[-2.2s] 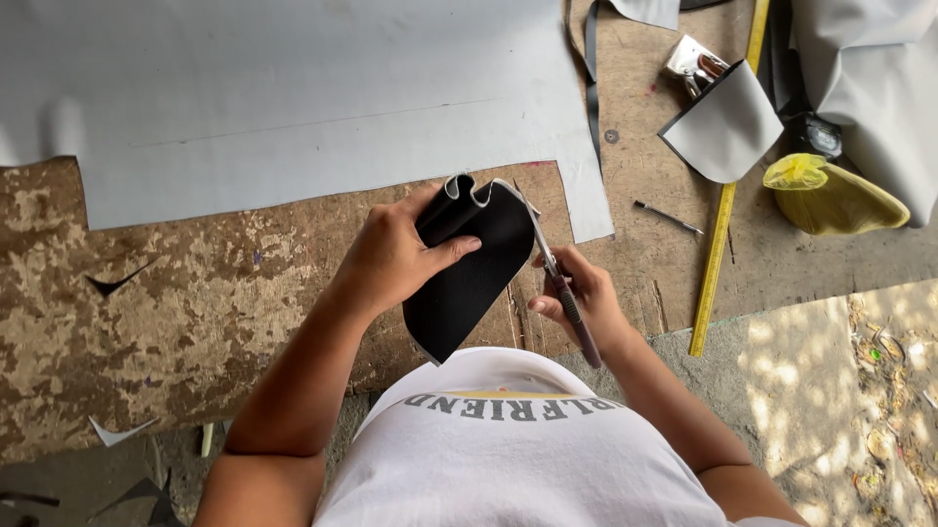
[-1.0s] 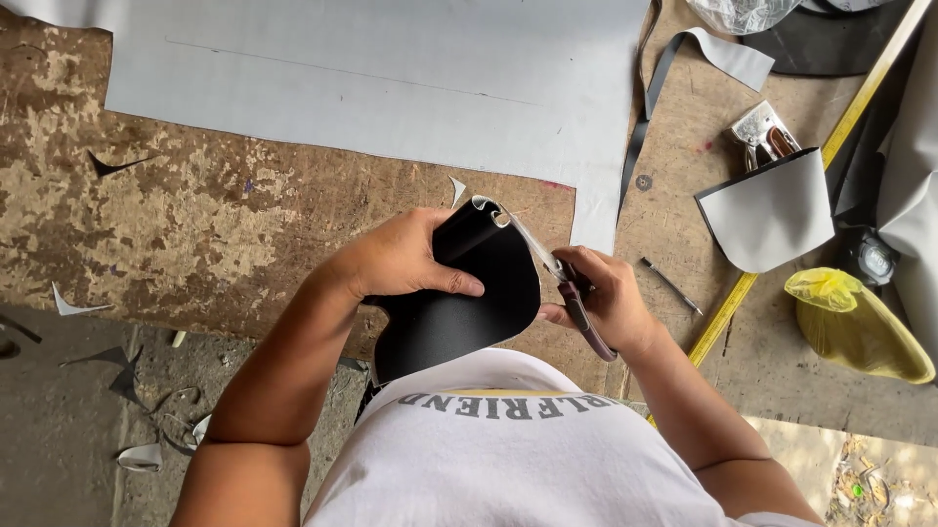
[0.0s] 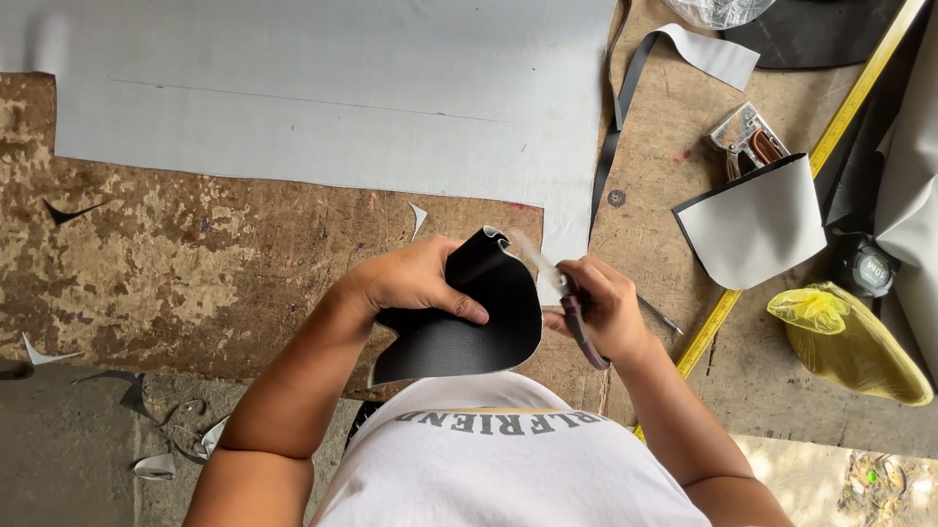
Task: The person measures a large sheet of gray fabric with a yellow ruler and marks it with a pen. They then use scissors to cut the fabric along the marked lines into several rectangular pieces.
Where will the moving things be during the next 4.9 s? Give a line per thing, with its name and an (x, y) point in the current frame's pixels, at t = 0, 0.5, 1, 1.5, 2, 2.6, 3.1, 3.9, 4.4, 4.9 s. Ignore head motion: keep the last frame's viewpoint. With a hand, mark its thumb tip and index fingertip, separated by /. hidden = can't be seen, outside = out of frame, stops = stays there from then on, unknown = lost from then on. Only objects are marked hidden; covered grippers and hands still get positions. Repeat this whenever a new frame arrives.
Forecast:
large scissors with dark handles: (561, 287) (790, 227) (530, 261) (522, 234) (521, 223) (524, 210) (559, 198) (484, 199) (417, 191) (331, 177)
folded black and gray fabric piece: (469, 313) (705, 164) (729, 132) stops
large gray fabric sheet: (322, 91) (322, 91) (322, 91) (323, 88) (326, 95) (332, 100) (354, 102) (378, 87) (370, 48) (339, 17)
left hand: (488, 324)/(492, 285) (528, 191)/(527, 169) (508, 209)/(511, 187) (510, 201)/(511, 204) (508, 213)/(509, 216) (497, 208)/(499, 210) (517, 209)/(518, 191) (511, 250)/(517, 226) (473, 287)/(481, 265) (418, 320)/(435, 306)
right hand: (536, 320)/(559, 271) (742, 205)/(759, 214) (527, 250)/(511, 276) (512, 217)/(505, 244) (514, 205)/(506, 232) (513, 197)/(510, 222) (544, 213)/(556, 217) (476, 222)/(494, 212) (401, 213)/(424, 205) (320, 196)/(347, 187)

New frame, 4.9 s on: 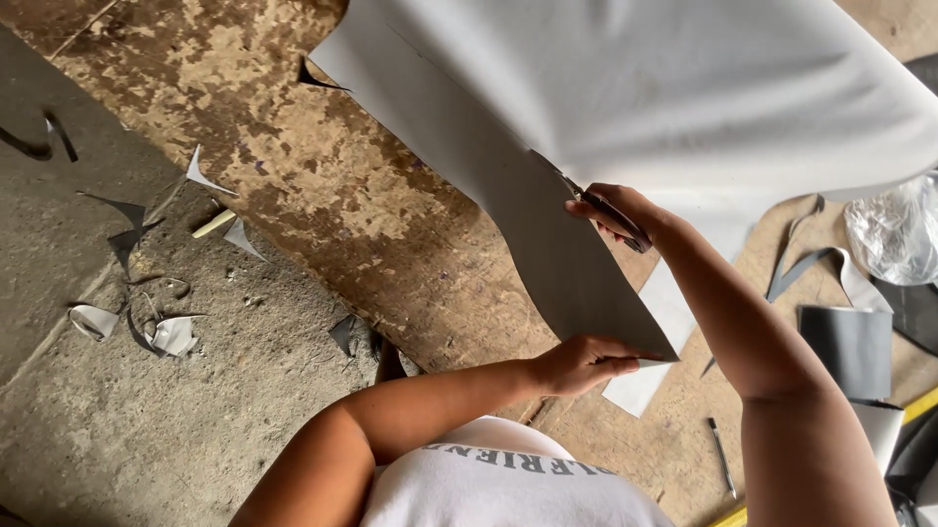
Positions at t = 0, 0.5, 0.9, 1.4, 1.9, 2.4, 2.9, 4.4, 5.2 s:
large scissors with dark handles: (586, 198) (516, 137) (455, 90) (393, 48) (359, 65) (524, 238) (762, 411) (552, 286) (573, 270)
large gray fabric sheet: (645, 88) (606, 44) (540, 4) outside (724, 188) stops
gray fabric strip with black reverse: (550, 249) (493, 232) (387, 220) (258, 165) (203, 191) (331, 197) (561, 214) (532, 174) (520, 160)
left hand: (636, 361)/(654, 358) (494, 341)/(521, 336) (281, 333)/(305, 291) (73, 393)/(92, 357) (105, 385)/(99, 327) (450, 217)/(489, 221) (481, 238)/(496, 218) (562, 251)/(555, 255) (561, 251)/(553, 254)
right hand: (572, 206)/(583, 211) (497, 142)/(522, 159) (435, 96)/(464, 117) (365, 49)/(395, 69) (347, 47)/(346, 63) (478, 266)/(488, 236) (741, 395)/(758, 410) (563, 267)/(533, 284) (581, 245)/(559, 269)

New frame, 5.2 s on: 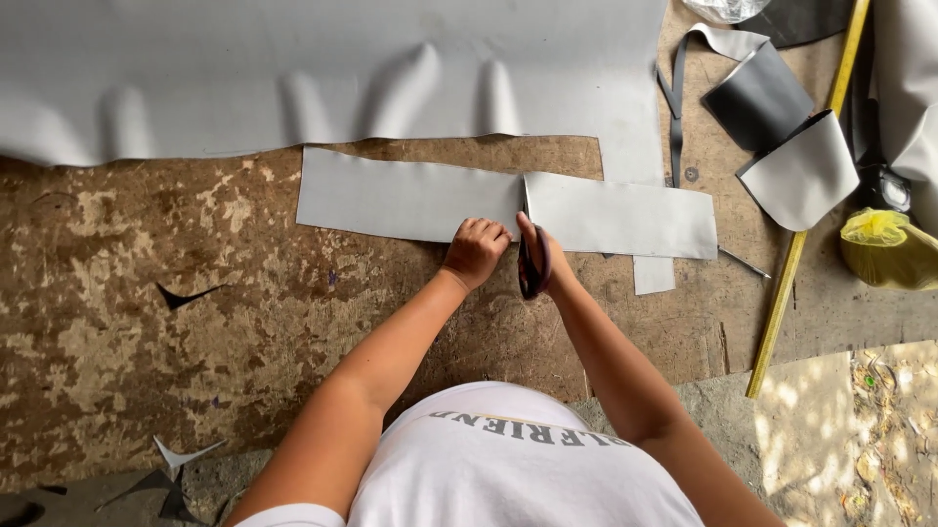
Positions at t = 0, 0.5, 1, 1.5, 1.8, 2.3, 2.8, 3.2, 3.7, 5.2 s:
large scissors with dark handles: (529, 234) (566, 233) (574, 279) (579, 270) (563, 267) (624, 244) (662, 270) (638, 316) (635, 327) (562, 390)
gray fabric strip with black reverse: (413, 199) (430, 267) (498, 328) (484, 318) (492, 313) (535, 330) (540, 337) (529, 354) (524, 334) (478, 341)
left hand: (509, 233)/(505, 241) (496, 301)/(497, 298) (499, 275)/(500, 268) (459, 342)/(423, 350) (463, 331)/(443, 324) (503, 358)/(481, 353) (512, 365)/(484, 353) (464, 325)/(513, 321) (521, 333)/(504, 327) (465, 369)/(446, 342)
right hand: (518, 213)/(517, 240) (555, 212)/(555, 234) (554, 276)/(566, 289) (560, 274)/(571, 278) (544, 283)/(552, 268) (590, 281)/(601, 242) (623, 302)/(637, 262) (594, 347)/(612, 306) (578, 344)/(609, 306) (536, 431)/(534, 379)

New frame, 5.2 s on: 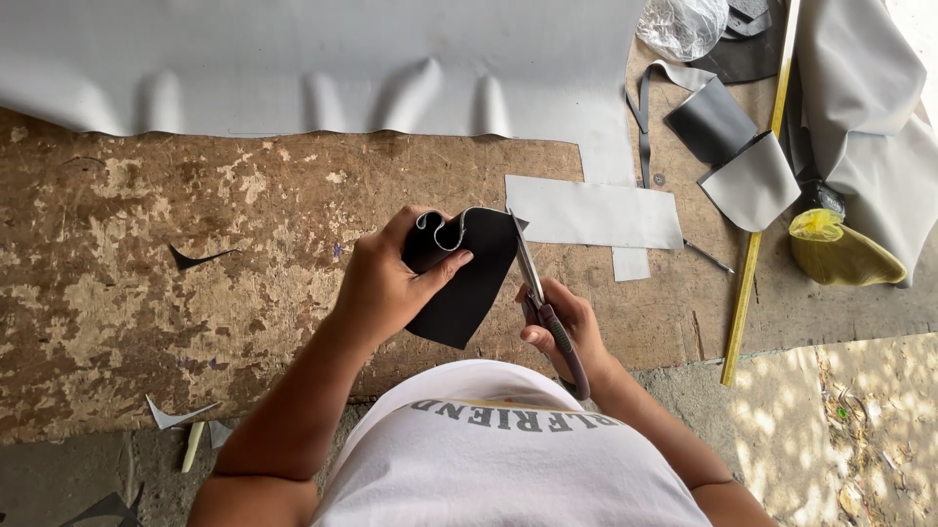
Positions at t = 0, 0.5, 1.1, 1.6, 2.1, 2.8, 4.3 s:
large scissors with dark handles: (541, 305) (544, 301) (645, 224) (749, 279) (702, 248) (682, 292) (675, 208)
gray fabric strip with black reverse: (466, 272) (456, 287) (541, 256) (724, 191) stops
shorter gray fabric strip with black reverse: (594, 212) (594, 212) (594, 212) (598, 214) (588, 211) (591, 217) (584, 234)
left hand: (457, 255)/(442, 227) (457, 275)/(447, 240) (529, 210)/(532, 203) (542, 211)/(523, 181) (533, 208)/(518, 200) (519, 213)/(510, 193) (561, 234)/(543, 226)
right hand: (518, 335)/(517, 303) (517, 350)/(524, 296) (601, 238)/(612, 214) (730, 268)/(741, 270) (685, 241)/(692, 241) (663, 285)/(670, 284) (644, 216)/(660, 202)

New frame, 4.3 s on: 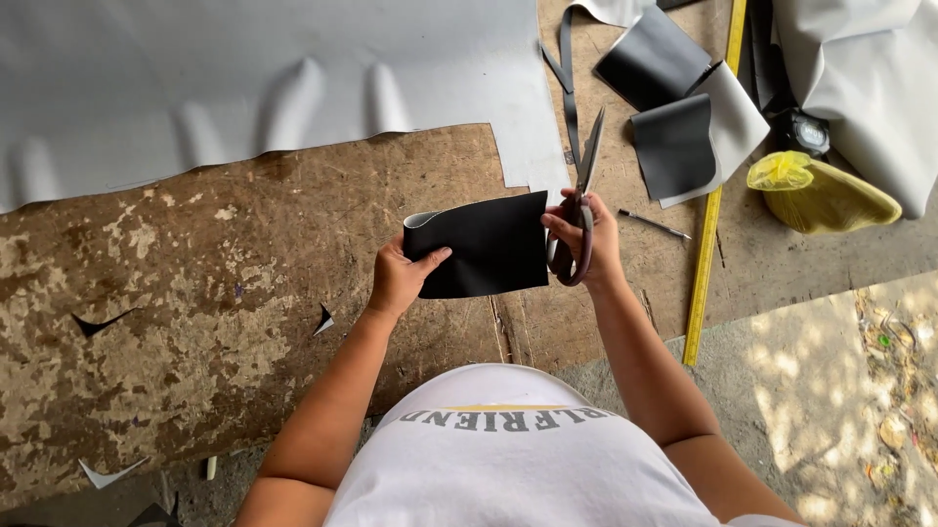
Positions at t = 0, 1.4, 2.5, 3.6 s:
large scissors with dark handles: (577, 202) (448, 261) (371, 354) (374, 351)
shorter gray fabric strip with black reverse: (481, 246) (376, 303) (273, 342) (283, 338)
left hand: (454, 251)/(435, 244) (365, 296)/(354, 288) (266, 334)/(235, 305) (278, 332)/(246, 305)
right hand: (542, 217)/(563, 195) (397, 286)/(429, 241) (340, 398)/(357, 340) (351, 386)/(363, 306)

